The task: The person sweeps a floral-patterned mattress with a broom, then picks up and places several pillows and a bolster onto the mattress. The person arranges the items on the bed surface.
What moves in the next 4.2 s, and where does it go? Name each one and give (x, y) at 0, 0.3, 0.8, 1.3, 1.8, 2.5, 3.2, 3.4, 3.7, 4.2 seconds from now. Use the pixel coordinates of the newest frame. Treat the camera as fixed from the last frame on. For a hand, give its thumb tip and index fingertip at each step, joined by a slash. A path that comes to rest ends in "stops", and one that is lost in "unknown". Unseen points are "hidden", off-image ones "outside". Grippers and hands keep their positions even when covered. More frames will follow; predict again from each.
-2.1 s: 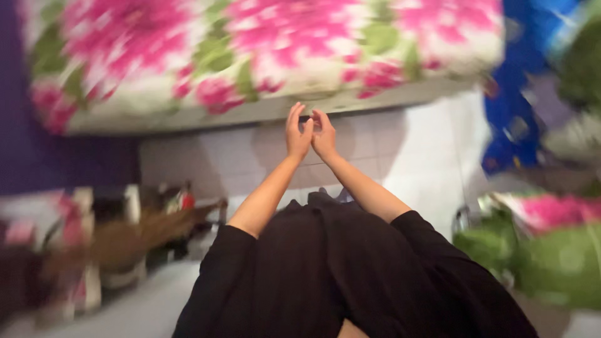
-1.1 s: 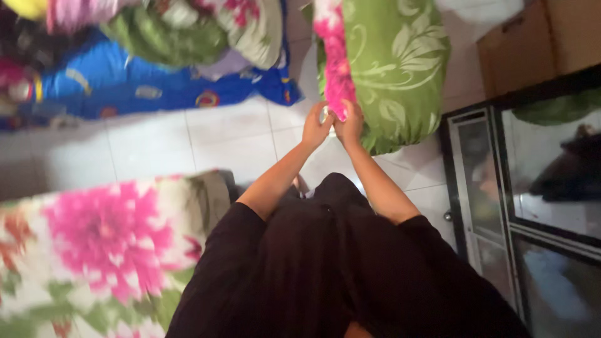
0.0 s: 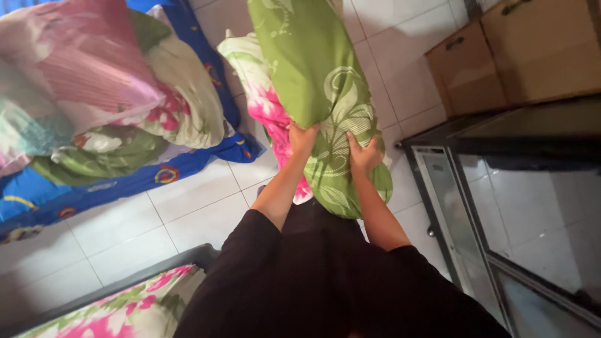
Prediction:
green leaf-patterned bolster: (316, 94) (301, 89) (41, 136) outside outside outside outside outside outside outside
left hand: (319, 124)/(298, 113) (276, 107)/(259, 95) outside outside outside outside outside outside outside outside
right hand: (347, 133)/(368, 139) (317, 123)/(339, 121) (97, 161)/(113, 146) outside outside outside outside outside outside outside

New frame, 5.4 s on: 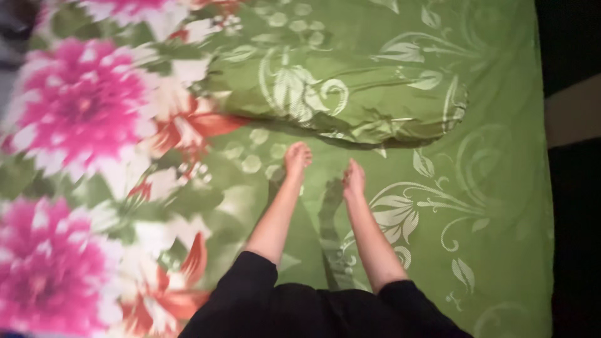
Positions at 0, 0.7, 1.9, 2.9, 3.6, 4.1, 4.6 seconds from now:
left hand: (304, 144)/(304, 140) (140, 301)/(146, 297) outside outside outside outside outside
right hand: (352, 159)/(353, 165) (165, 283)/(166, 287) outside outside outside outside outside

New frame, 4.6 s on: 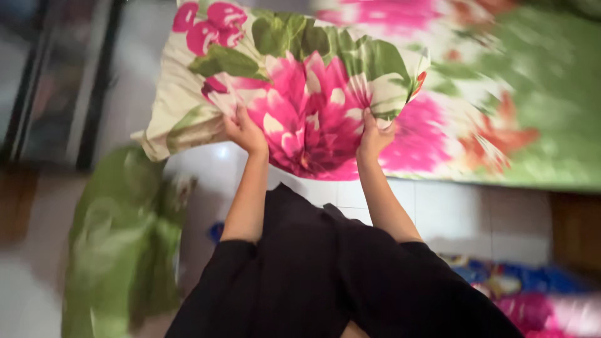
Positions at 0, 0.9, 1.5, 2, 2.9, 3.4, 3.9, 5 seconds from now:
pink floral pillow: (291, 94) (560, 116) outside outside (577, 82) (596, 68) outside outside
left hand: (239, 104)/(239, 106) (547, 70)/(540, 73) outside outside outside/(600, 79) outside outside outside
right hand: (367, 110)/(381, 106) outside outside outside outside outside outside outside

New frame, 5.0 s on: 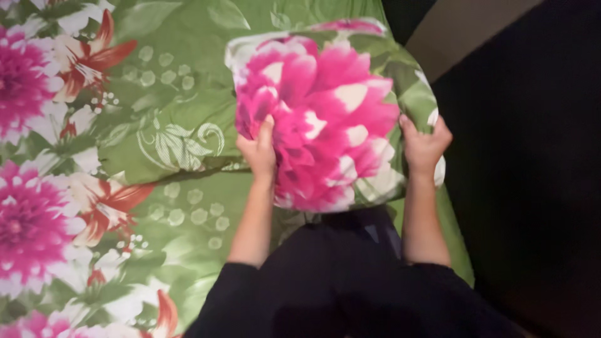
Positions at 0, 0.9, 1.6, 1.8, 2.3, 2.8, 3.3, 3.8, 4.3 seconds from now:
pink floral pillow: (331, 115) (325, 6) (329, 40) (329, 40) (329, 40) (329, 40) (329, 40) (329, 40) hidden
left hand: (267, 118)/(260, 109) outside (334, 27)/(324, 20) (334, 62)/(328, 54) (306, 162)/(303, 153) (324, 228)/(327, 216) (332, 239)/(332, 232) outside outside
right hand: (401, 118)/(414, 108) outside (348, 29)/(350, 23) (336, 70)/(335, 64) (320, 149)/(320, 145) (335, 222)/(338, 218) (337, 247)/(336, 243) (315, 326)/(312, 323) outside

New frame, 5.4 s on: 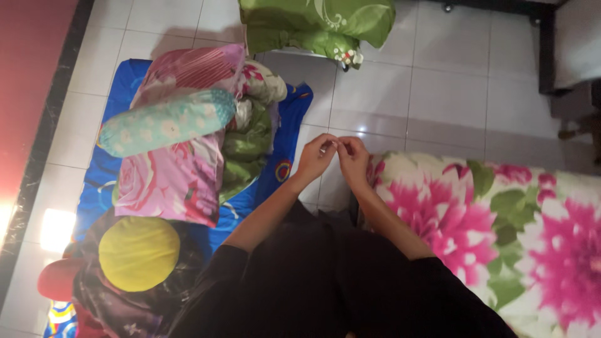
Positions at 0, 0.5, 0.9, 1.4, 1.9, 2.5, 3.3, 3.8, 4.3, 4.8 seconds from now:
green leaf-patterned bolster: (317, 19) (317, 19) (317, 19) (311, 19) (315, 10) (388, 5) (385, 210) (312, 330) outside outside
left hand: (335, 144)/(336, 141) (334, 18)/(333, 18) outside outside/(281, 18) outside/(288, 15) outside (437, 154)/(480, 173) outside outside outside
right hand: (337, 143)/(339, 142) (338, 25)/(339, 25) outside outside outside (381, 25)/(390, 27) (391, 239)/(413, 258) outside outside outside

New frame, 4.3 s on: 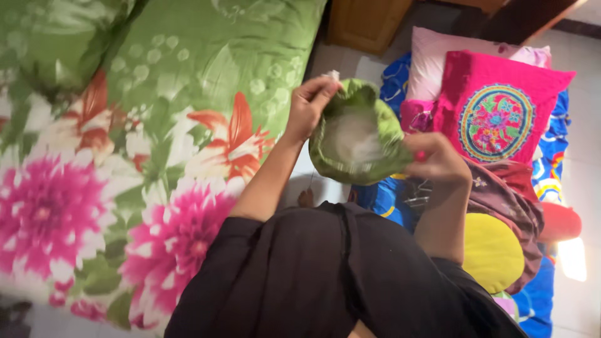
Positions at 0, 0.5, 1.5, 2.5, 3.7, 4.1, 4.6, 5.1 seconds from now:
green leaf-patterned bolster: (357, 136) (365, 121) (367, 77) (372, 5) outside outside outside outside
left hand: (333, 87)/(337, 88) (381, 68)/(381, 69) (370, 78)/(371, 80) outside (112, 63)/(99, 81) (112, 51)/(94, 71) (133, 39)/(116, 64) (179, 17)/(176, 20)
right hand: (406, 171)/(401, 164) (366, 91)/(364, 100) outside/(402, 11) outside outside outside outside (186, 8)/(183, 10)

